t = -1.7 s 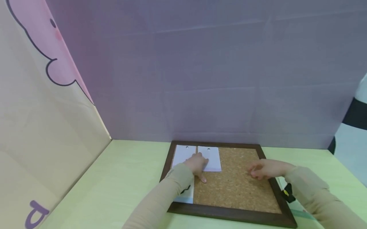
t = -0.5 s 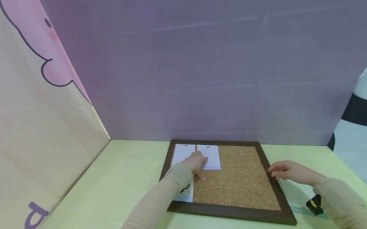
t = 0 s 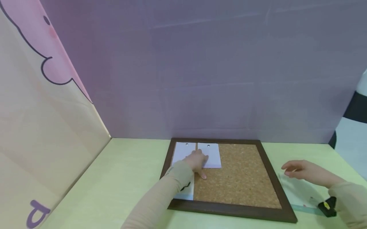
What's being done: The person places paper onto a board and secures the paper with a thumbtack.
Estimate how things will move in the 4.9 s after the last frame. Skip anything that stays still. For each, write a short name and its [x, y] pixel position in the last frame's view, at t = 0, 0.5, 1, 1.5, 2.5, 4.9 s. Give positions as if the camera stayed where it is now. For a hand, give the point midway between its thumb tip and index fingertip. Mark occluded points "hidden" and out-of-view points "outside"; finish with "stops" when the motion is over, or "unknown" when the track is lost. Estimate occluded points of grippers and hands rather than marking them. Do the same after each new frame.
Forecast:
right hand: [284, 171] [295, 179] [292, 183] stops

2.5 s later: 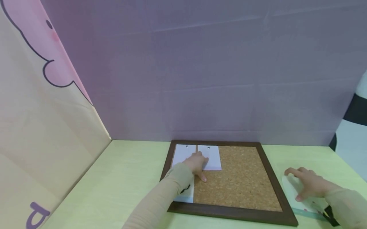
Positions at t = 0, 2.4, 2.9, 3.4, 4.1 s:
pale green illustrated note paper: [304, 198] hidden hidden hidden [252, 177]

